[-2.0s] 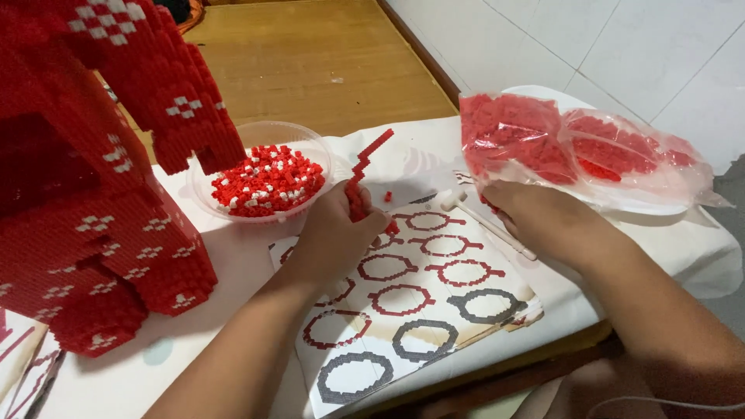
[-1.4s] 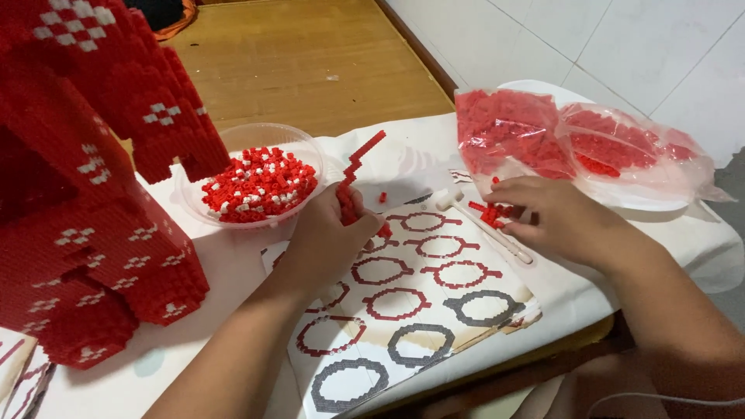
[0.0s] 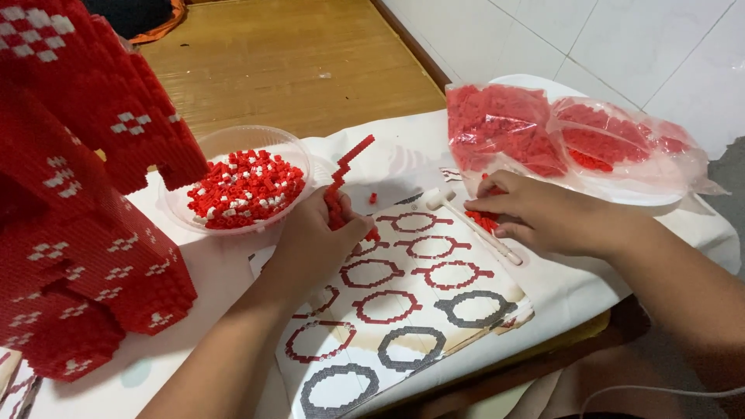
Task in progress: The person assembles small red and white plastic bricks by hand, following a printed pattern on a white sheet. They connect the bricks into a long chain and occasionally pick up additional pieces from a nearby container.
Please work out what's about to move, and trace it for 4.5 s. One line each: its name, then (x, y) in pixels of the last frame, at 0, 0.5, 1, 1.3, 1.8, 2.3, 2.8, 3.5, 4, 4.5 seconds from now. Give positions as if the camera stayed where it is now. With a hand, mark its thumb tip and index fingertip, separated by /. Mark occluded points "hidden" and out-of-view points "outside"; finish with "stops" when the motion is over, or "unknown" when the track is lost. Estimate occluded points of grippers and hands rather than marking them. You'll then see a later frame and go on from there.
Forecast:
handful of red bricks: (484, 218) (486, 225) (493, 232) (497, 237) (500, 236) (497, 228) (504, 231) (510, 233) (514, 233) (505, 233)
left hand: (367, 223)/(347, 219) (357, 218)/(360, 217) (366, 224)/(363, 220) (367, 224)/(366, 220) (367, 225)/(368, 220) (368, 221)/(370, 218) (363, 221)/(367, 217) (373, 218)/(363, 217) stops
right hand: (498, 229)/(462, 209) (488, 230)/(470, 219) (480, 230)/(472, 220) (497, 231)/(482, 227) (489, 238)/(488, 229) (484, 231)/(490, 228) (489, 228)/(504, 237) (491, 229)/(509, 237) (495, 227)/(516, 236) (486, 230)/(509, 235)

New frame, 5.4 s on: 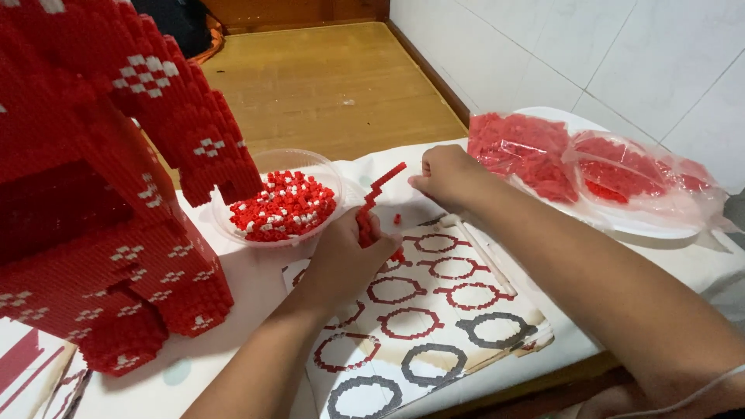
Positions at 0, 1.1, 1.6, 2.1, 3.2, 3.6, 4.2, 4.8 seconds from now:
small red brick: hidden hidden (409, 225) (419, 231) (418, 252) (422, 259) (414, 249) (412, 242)
left hand: (392, 234)/(384, 232) (393, 249)/(394, 239) (398, 242)/(378, 220) (394, 238)/(371, 226) (390, 235)/(375, 224) (385, 233)/(370, 225) (385, 237)/(363, 227) (385, 236)/(366, 230)
right hand: (414, 185)/(432, 188) (452, 234)/(450, 226) (411, 237)/(403, 221) (419, 245)/(411, 234) (421, 254)/(414, 252) (424, 262)/(416, 264) (421, 257)/(411, 249) (420, 244)/(407, 234)

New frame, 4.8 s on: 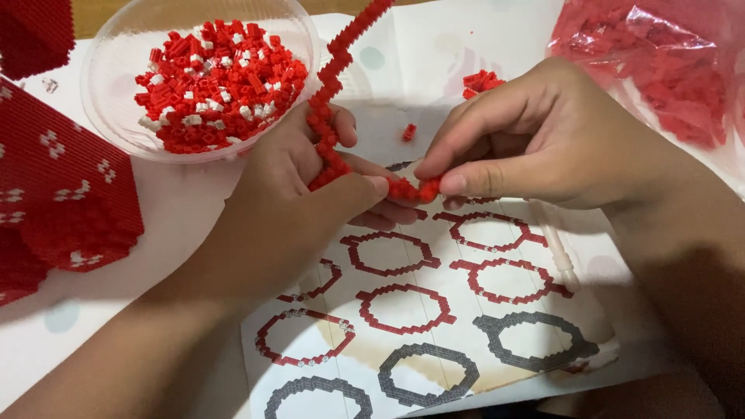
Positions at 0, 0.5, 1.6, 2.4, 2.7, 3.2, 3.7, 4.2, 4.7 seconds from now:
red brick chain: (325, 140) (317, 132) (323, 134) (328, 138) (330, 139) (334, 141) (335, 144) (379, 195) (367, 234)
small white plastic hammer: (552, 239) (552, 239) (552, 239) (552, 239) (552, 239) (552, 239) (552, 239) (552, 239) (562, 208)
small red brick: (430, 189) (432, 174) (427, 185) (424, 186) (427, 192) (426, 194) (424, 196) hidden hidden
left hand: (382, 174)/(349, 156) (365, 167)/(341, 148) (375, 176)/(351, 153) (381, 177)/(359, 156) (383, 183)/(359, 160) (387, 184)/(361, 161) (385, 185)/(363, 160) (408, 231)/(422, 205) (376, 275)/(404, 185)
right hand: (444, 197)/(424, 172) (445, 182)/(434, 157) (437, 187)/(427, 165) (432, 190)/(427, 171) (435, 196)/(430, 177) (432, 196)/(429, 179) (431, 201)/(430, 185) (526, 202)/(554, 220) (591, 273)/(611, 296)

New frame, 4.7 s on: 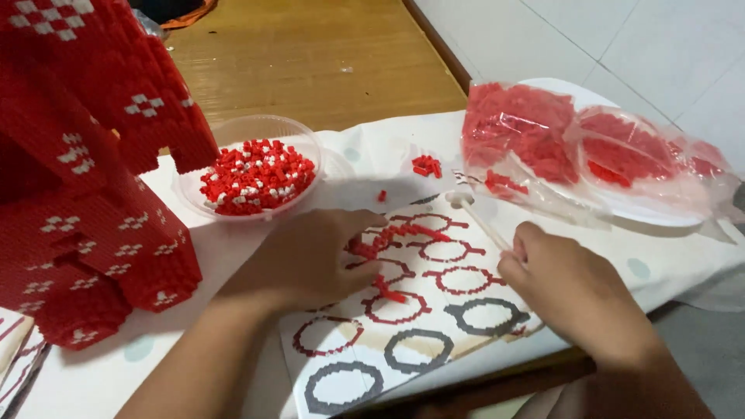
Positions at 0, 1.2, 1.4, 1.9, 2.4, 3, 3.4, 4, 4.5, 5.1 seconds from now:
red brick chain: (367, 249) (391, 237) (392, 238) (406, 249) (409, 232) (411, 132) (329, 190) (327, 198) (372, 251) (344, 276)
small white plastic hammer: (485, 226) (490, 275) (492, 273) (517, 236) (466, 212) stops
left hand: (376, 270)/(385, 219) (413, 274)/(427, 264) (415, 274)/(426, 264) (419, 275)/(428, 251) (431, 258)/(444, 216) (389, 212)/(356, 145) (365, 185)/(366, 161) (367, 198)/(371, 172) (253, 175)/(365, 159) (390, 211)/(391, 208)
right hand: (511, 261)/(528, 276) (525, 310)/(519, 306) (521, 309)/(520, 305) (543, 264)/(544, 253) (493, 243)/(475, 221) (455, 121)/(450, 129) (395, 184)/(383, 181) (398, 197)/(396, 196) (404, 174)/(400, 176) (389, 220)/(396, 217)

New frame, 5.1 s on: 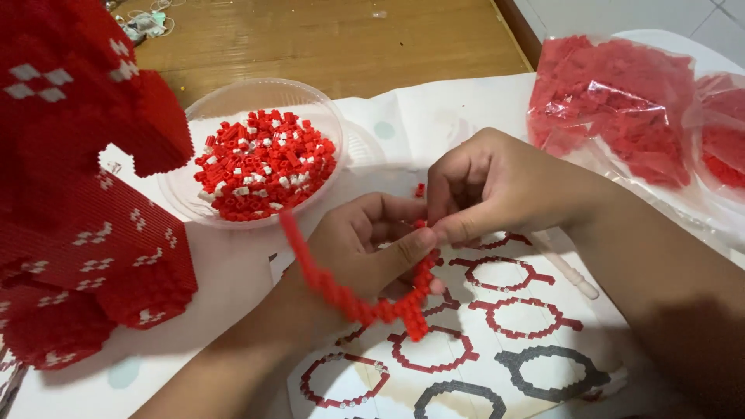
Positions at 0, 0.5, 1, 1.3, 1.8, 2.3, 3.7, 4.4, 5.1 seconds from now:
red brick chain: (367, 312) (376, 344) (373, 319) (369, 315) (364, 330) (362, 326) (359, 314) stops
small red brick: hidden hidden hidden hidden (455, 182) (464, 212) (446, 224) (453, 223) (453, 225)
left hand: (435, 232)/(433, 218) (457, 285)/(452, 281) (449, 274)/(451, 269) (439, 249)/(441, 248) (432, 241)/(436, 219) (429, 252)/(422, 246) (430, 241)/(432, 227) (429, 242)/(429, 237) (429, 246)/(430, 239)
right hand: (431, 242)/(440, 235) (375, 161)/(375, 160) (301, 171)/(315, 171) (301, 134)/(311, 151) (461, 183)/(454, 170) (469, 221)/(456, 201) (451, 231)/(444, 215) (459, 232)/(456, 220) (456, 234)/(451, 225)

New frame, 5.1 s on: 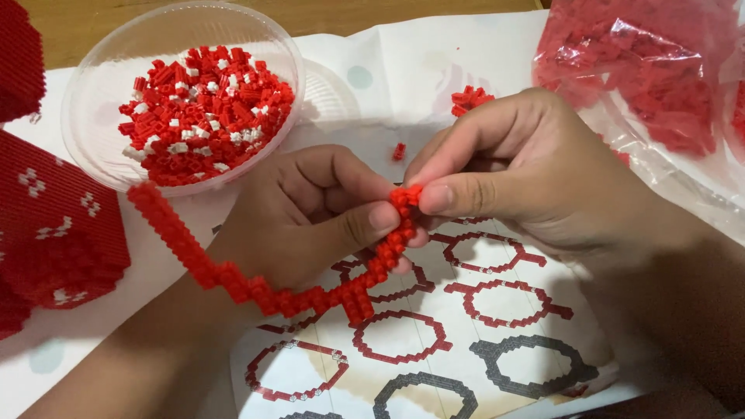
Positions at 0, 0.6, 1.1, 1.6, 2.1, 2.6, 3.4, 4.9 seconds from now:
red brick chain: (291, 303) (289, 304) (290, 305) (291, 305) (328, 290) (396, 289) (393, 314) (275, 307)
small red brick: (416, 193) (415, 195) (414, 197) (419, 191) (439, 233) hidden hidden hidden
left hand: (388, 218)/(390, 209) (388, 219)/(390, 211) (390, 218)/(387, 212) (387, 217)/(390, 206) (377, 182)/(388, 159) (390, 213)/(411, 167) (388, 208)/(408, 202) (368, 220)/(380, 225)
right hand: (420, 204)/(416, 191) (420, 205)/(420, 194) (420, 206)/(419, 196) (423, 200)/(413, 188) (433, 218)/(419, 211) (443, 245)/(449, 238) (406, 224)/(401, 226) (451, 224)/(434, 233)

